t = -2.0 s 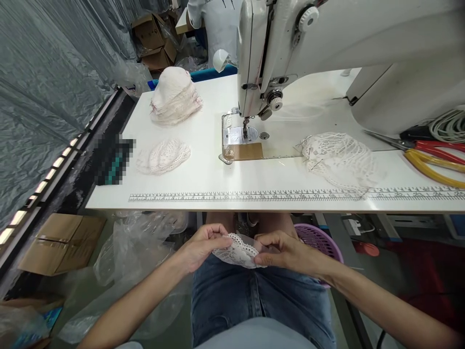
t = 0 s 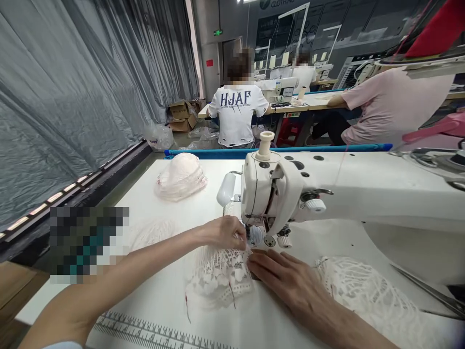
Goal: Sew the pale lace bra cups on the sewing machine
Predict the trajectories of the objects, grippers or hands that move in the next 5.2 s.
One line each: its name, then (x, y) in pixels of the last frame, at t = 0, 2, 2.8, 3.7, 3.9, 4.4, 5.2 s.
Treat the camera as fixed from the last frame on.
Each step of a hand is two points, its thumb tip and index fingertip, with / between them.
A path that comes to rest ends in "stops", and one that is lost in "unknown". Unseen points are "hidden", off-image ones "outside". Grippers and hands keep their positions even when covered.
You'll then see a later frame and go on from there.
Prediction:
pale lace bra cup: (220, 274) (218, 233) (275, 291) (264, 251) (264, 253) (269, 249) (271, 248)
left hand: (247, 248)/(245, 249) (251, 256)/(245, 252) (224, 255)/(246, 244) (236, 244)/(249, 242) (237, 243)/(249, 242) (242, 251)/(248, 256) (249, 258)/(255, 254)
right hand: (262, 272)/(246, 268) (266, 267)/(249, 260) (273, 244)/(273, 251) (275, 238)/(258, 239) (273, 240)/(255, 238) (266, 274)/(257, 281) (257, 285)/(258, 284)

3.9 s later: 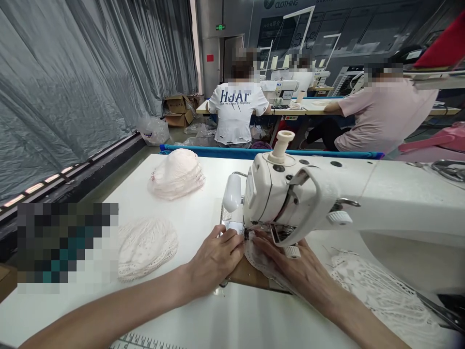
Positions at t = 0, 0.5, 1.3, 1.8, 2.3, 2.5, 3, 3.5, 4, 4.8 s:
pale lace bra cup: (264, 259) (269, 255) (272, 254) (271, 252) (270, 252) (270, 252) (271, 252) (271, 252) (266, 254) (266, 256)
left hand: (236, 248)/(249, 247) (241, 257)/(247, 261) (248, 265)/(255, 260) (240, 254)/(249, 258) (246, 268)/(248, 265) (244, 269)/(245, 269) (245, 269)/(248, 275) (241, 269)/(254, 264) stops
right hand: (274, 246)/(254, 243) (267, 283)/(257, 289) (256, 293)/(257, 292) (270, 278)/(257, 276) (269, 280)/(258, 279) (268, 281)/(258, 283) (263, 283)/(255, 285) (258, 289)/(254, 293) (275, 285)/(272, 278) (266, 284)/(258, 264)

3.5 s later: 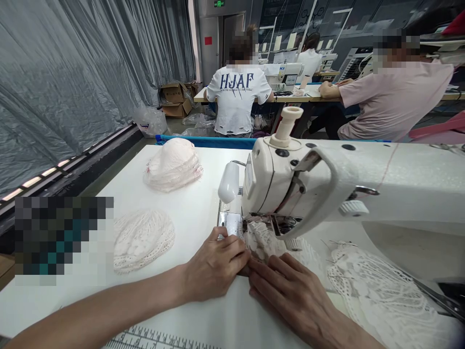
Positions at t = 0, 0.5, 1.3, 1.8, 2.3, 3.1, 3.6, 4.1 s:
pale lace bra cup: (270, 244) (265, 246) (265, 248) (264, 238) (266, 240) (266, 240) (231, 276) hidden
left hand: (239, 261)/(252, 256) (237, 259)/(253, 257) (237, 261)/(252, 257) (234, 241)/(249, 238) (231, 242)/(246, 241) (230, 249)/(248, 247) unknown
right hand: (257, 281)/(252, 284) (274, 277)/(271, 270) (264, 276)/(257, 256) (260, 260)/(251, 237) (255, 296)/(250, 265) (255, 267)/(253, 242) (260, 313)/(247, 318) outside/(226, 326)

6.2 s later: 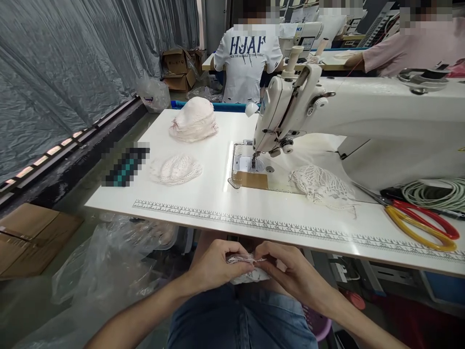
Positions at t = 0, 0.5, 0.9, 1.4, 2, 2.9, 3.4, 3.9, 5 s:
pale lace bra cup: (248, 269) (248, 265) (248, 265) (248, 267) (249, 273) (247, 271) (248, 274) (250, 276) (238, 181)
left hand: (254, 266)/(253, 267) (254, 266)/(252, 266) (255, 268)/(252, 266) (252, 258)/(251, 263) (249, 261)/(246, 265) (243, 248)/(234, 254) (241, 251)/(231, 256) (251, 265)/(249, 271) (256, 164)/(251, 165)
right hand: (259, 259)/(256, 264) (258, 255)/(260, 263) (255, 255)/(260, 262) (255, 260)/(256, 257) (264, 277)/(268, 283) (273, 289)/(270, 288) (276, 307)/(273, 299) (252, 266)/(260, 276) (274, 178)/(258, 180)

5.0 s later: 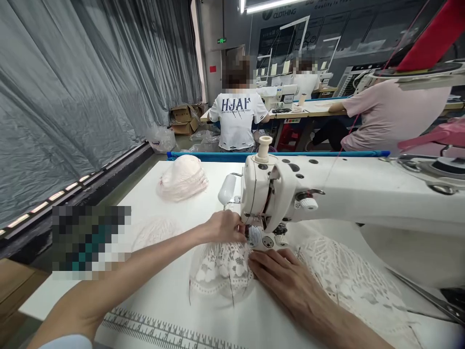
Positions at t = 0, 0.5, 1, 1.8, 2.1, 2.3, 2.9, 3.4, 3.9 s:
pale lace bra cup: (222, 268) (227, 252) (218, 238) (219, 234) (218, 233) (218, 232) (218, 226) (215, 304) outside
left hand: (246, 237)/(239, 238) (237, 247)/(243, 245) (237, 240)/(247, 236) (241, 249)/(247, 254) (243, 249)/(249, 251) (243, 248)/(249, 251) (238, 230)/(239, 238) (234, 268)/(230, 266) outside
right hand: (266, 272)/(248, 269) (253, 274)/(244, 263) (251, 273)/(244, 252) (252, 279)/(246, 262) (253, 281)/(245, 262) (251, 282)/(246, 261) (248, 281)/(247, 252) (244, 297)/(241, 258) unknown

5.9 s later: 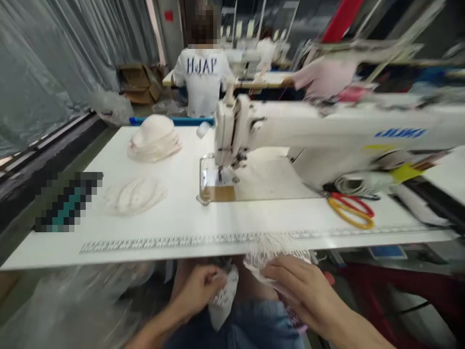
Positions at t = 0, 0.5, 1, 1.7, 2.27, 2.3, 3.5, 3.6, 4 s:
pale lace bra cup: (223, 295) (224, 314) (222, 313) (208, 326) (205, 320) (205, 322) (207, 326) (208, 326) (207, 321)
left hand: (233, 281)/(228, 285) (222, 283)/(230, 302) (228, 307)/(229, 300) (204, 326)/(212, 320) (195, 322)/(201, 322) (195, 323)/(201, 322) (200, 335)/(201, 330) (200, 336)/(201, 331) (206, 324)/(206, 323)
right hand: (273, 285)/(260, 280) (224, 288)/(229, 298) (222, 291)/(225, 297) (224, 329)/(209, 293) (214, 330)/(217, 323) (213, 327)/(218, 324) (223, 330)/(221, 330) (226, 327)/(223, 329) (221, 330)/(221, 326)

